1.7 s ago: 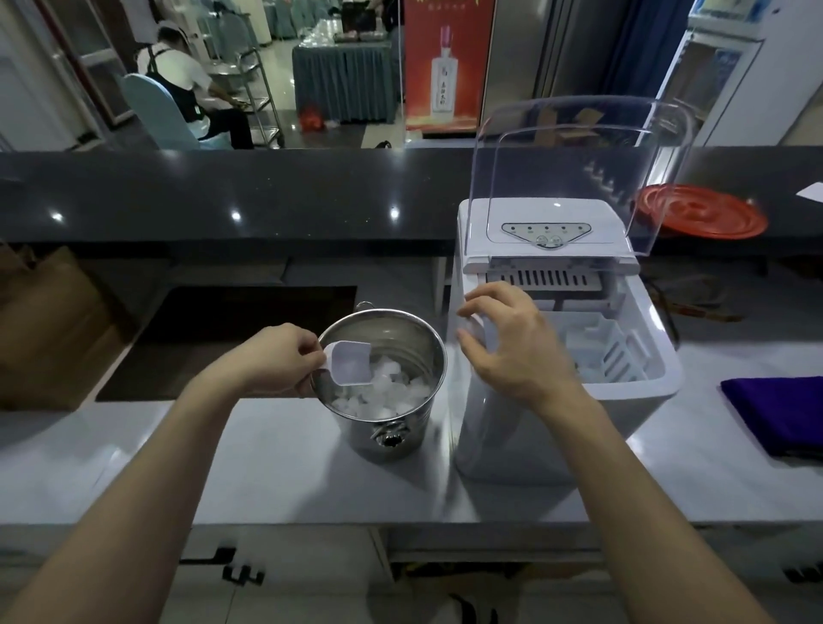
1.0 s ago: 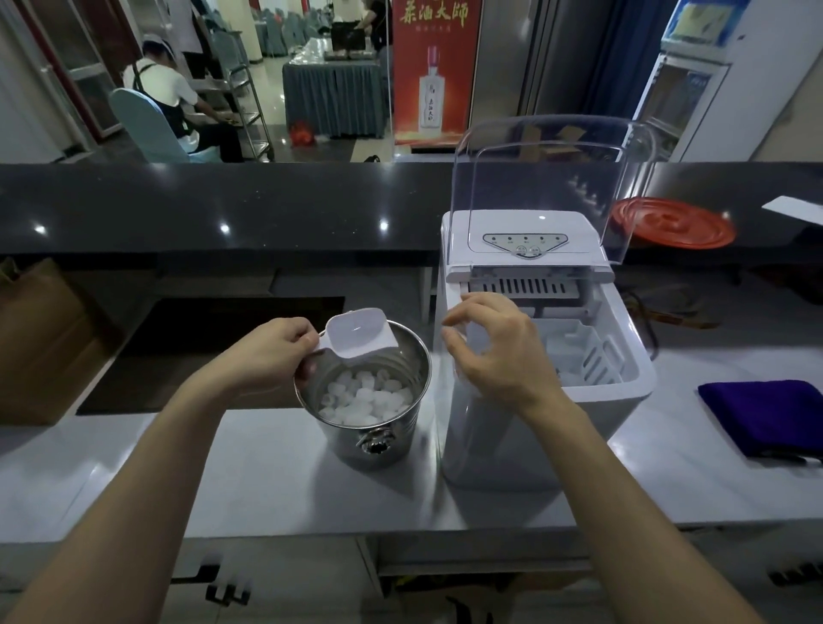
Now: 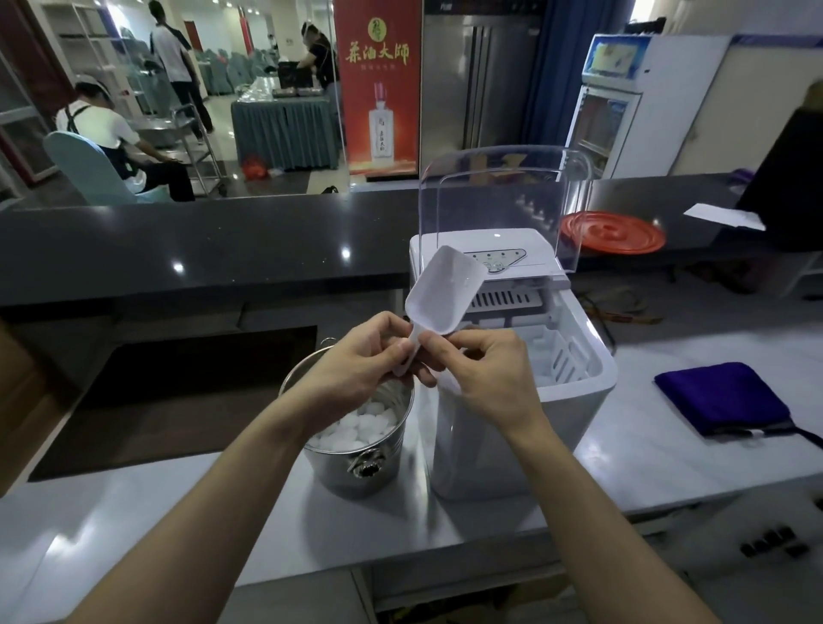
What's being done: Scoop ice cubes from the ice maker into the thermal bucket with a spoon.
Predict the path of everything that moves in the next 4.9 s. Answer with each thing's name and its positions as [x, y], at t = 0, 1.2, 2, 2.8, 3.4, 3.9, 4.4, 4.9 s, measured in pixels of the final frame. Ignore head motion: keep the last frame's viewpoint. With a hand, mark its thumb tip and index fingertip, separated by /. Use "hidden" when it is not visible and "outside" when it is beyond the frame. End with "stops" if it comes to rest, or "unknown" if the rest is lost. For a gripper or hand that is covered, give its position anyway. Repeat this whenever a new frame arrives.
white plastic ice scoop: [441, 296] [541, 344] [528, 366] [480, 384] [478, 387] [479, 358] [452, 318] [407, 325]
left hand: [410, 342]/[416, 348] [453, 311]/[453, 288] [432, 320]/[455, 288] [432, 316]/[456, 288] [421, 307]/[452, 288] [393, 308]/[421, 289] [322, 321]/[335, 302] [291, 389]/[294, 392]
right hand: [427, 330]/[425, 353] [565, 311]/[548, 316] [540, 326]/[535, 332] [517, 348]/[508, 360] [522, 361]/[506, 373] [525, 338]/[513, 353] [503, 307]/[496, 333] [460, 314]/[456, 339]

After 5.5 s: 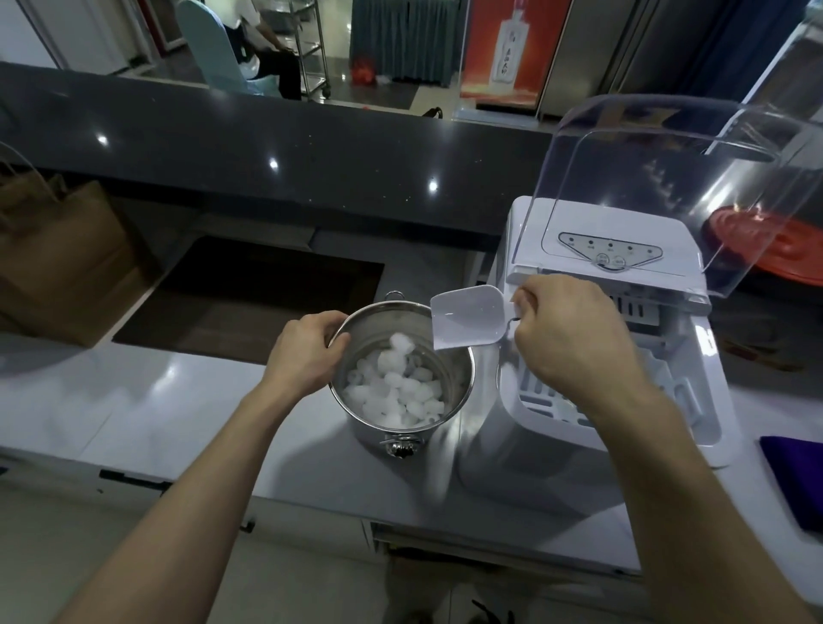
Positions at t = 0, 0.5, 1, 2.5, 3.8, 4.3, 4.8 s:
white plastic ice scoop: [471, 316] [482, 303] [583, 302] [591, 405] [543, 396] [549, 373] [551, 331]
left hand: [344, 331]/[355, 325] [345, 322]/[350, 322] [440, 295]/[445, 284] [546, 274]/[546, 254] [540, 261]/[547, 252] [521, 256]/[541, 255] [446, 266]/[477, 262]
right hand: [531, 307]/[523, 320] [548, 284]/[538, 304] [655, 292]/[646, 323] [632, 352]/[613, 358] [612, 370]/[585, 374] [631, 360]/[605, 355] [643, 334]/[619, 329]

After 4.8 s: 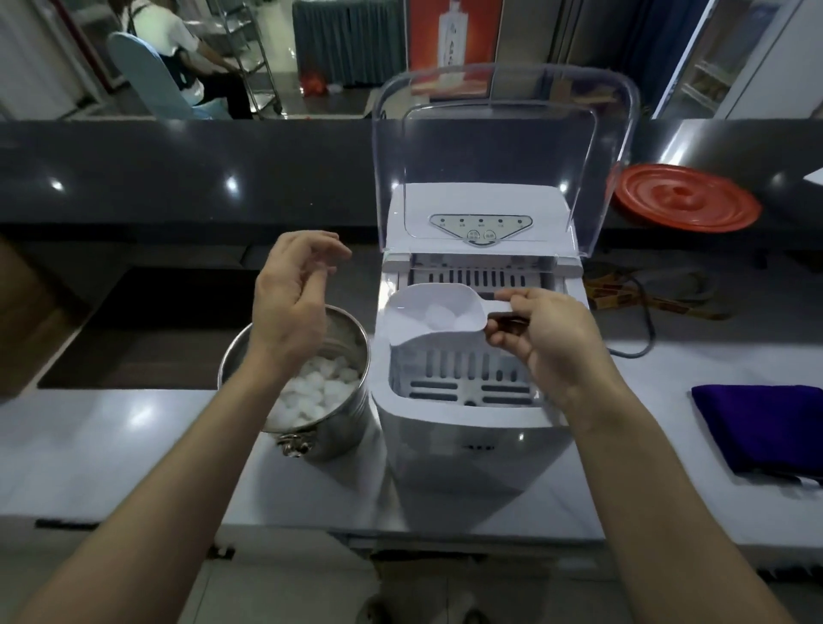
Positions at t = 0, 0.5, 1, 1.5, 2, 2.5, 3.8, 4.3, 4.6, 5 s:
white plastic ice scoop: [437, 314] [353, 302] [343, 314] [476, 316] [482, 334] [482, 344] [484, 336] [483, 340] [487, 324] [483, 287]
left hand: [318, 264]/[346, 256] [233, 272]/[255, 261] [248, 277]/[267, 266] [392, 256]/[404, 243] [418, 249]/[429, 237] [414, 255]/[419, 244] [414, 251]/[423, 240] [419, 246]/[428, 234] [417, 242]/[425, 233] [366, 252]/[386, 238]
right hand: [523, 304]/[499, 302] [433, 278]/[403, 284] [411, 281]/[381, 289] [547, 251]/[547, 245] [489, 295]/[481, 284] [487, 315]/[486, 303] [502, 298]/[494, 292] [525, 276]/[523, 273] [555, 269]/[543, 267] [574, 274]/[564, 267]

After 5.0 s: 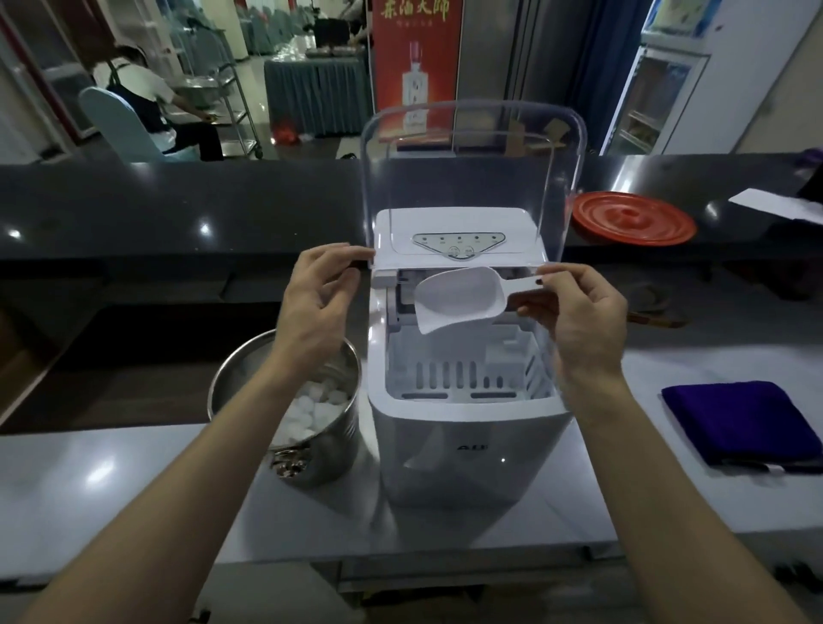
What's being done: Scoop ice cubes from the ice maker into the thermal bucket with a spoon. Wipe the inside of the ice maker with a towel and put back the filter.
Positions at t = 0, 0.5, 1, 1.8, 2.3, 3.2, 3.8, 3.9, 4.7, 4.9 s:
white plastic ice scoop: [464, 297] [291, 305] [285, 383] [306, 399] stops
purple towel: [745, 422] [745, 422] [745, 422] [745, 422] [745, 422] [745, 422] [710, 421] [702, 420] [690, 408] [687, 376]
left hand: [354, 269]/[373, 255] [196, 294]/[208, 275] [219, 344]/[233, 334] [246, 332]/[260, 321] [354, 297]/[371, 283] [642, 296]/[655, 273] [702, 349]/[697, 334] [697, 372]/[684, 360] [720, 405]/[705, 399] [734, 371]/[716, 357]
right hand: [545, 280]/[536, 274] [349, 316]/[353, 318] [313, 383]/[305, 389] [302, 371]/[300, 377] [434, 302]/[431, 297] [732, 324]/[724, 315] [751, 404]/[751, 382] [748, 422]/[749, 395] [743, 440]/[743, 409] [751, 401]/[749, 378]

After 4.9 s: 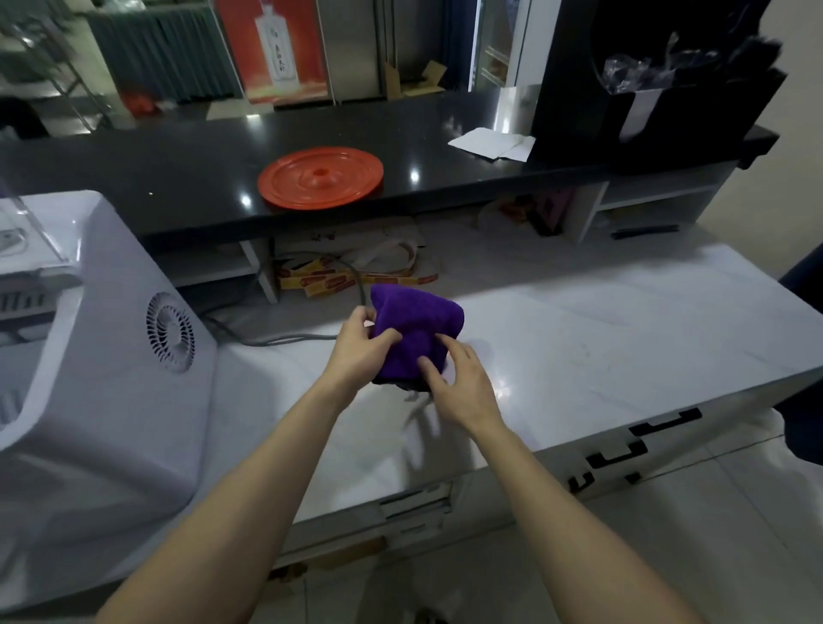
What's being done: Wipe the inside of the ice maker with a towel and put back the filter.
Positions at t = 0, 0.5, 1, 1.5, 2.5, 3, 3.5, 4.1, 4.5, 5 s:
purple towel: [413, 335] [302, 281] [58, 324] outside outside outside outside outside outside [56, 367]
left hand: [398, 332]/[387, 319] [245, 305]/[241, 260] outside outside outside outside outside outside outside outside
right hand: [423, 357]/[440, 331] [259, 324]/[331, 263] outside/[104, 255] outside outside outside outside outside outside [3, 363]/outside

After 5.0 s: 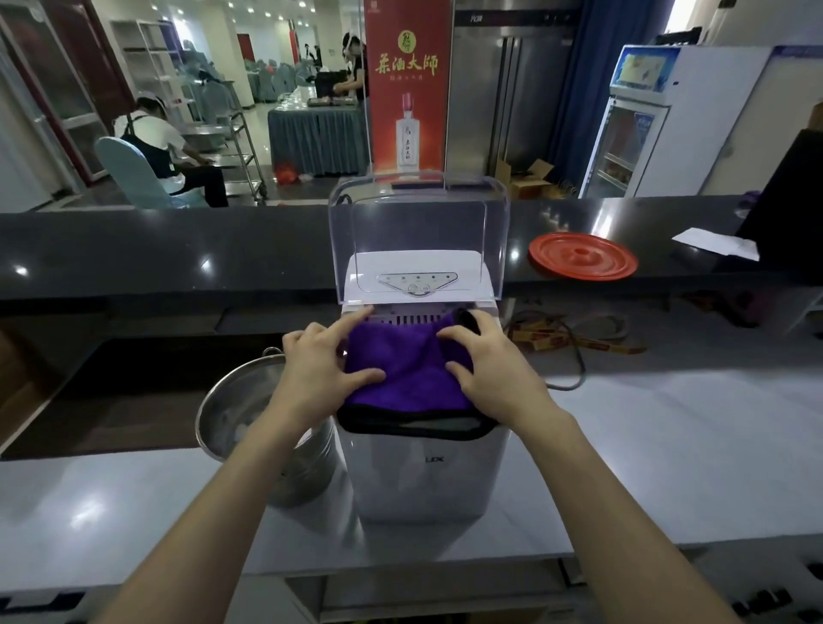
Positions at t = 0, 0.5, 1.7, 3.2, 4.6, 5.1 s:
purple towel: [411, 373] [407, 363] [400, 355] [404, 359] [399, 330] [411, 333]
left hand: [386, 369]/[371, 307] [387, 362]/[379, 316] [349, 327]/[368, 290] [344, 334]/[363, 280] stops
right hand: [447, 363]/[440, 335] [444, 356]/[454, 336] [395, 379]/[393, 329] [425, 344]/[414, 341] [409, 310]/[392, 290] [423, 307]/[412, 291]

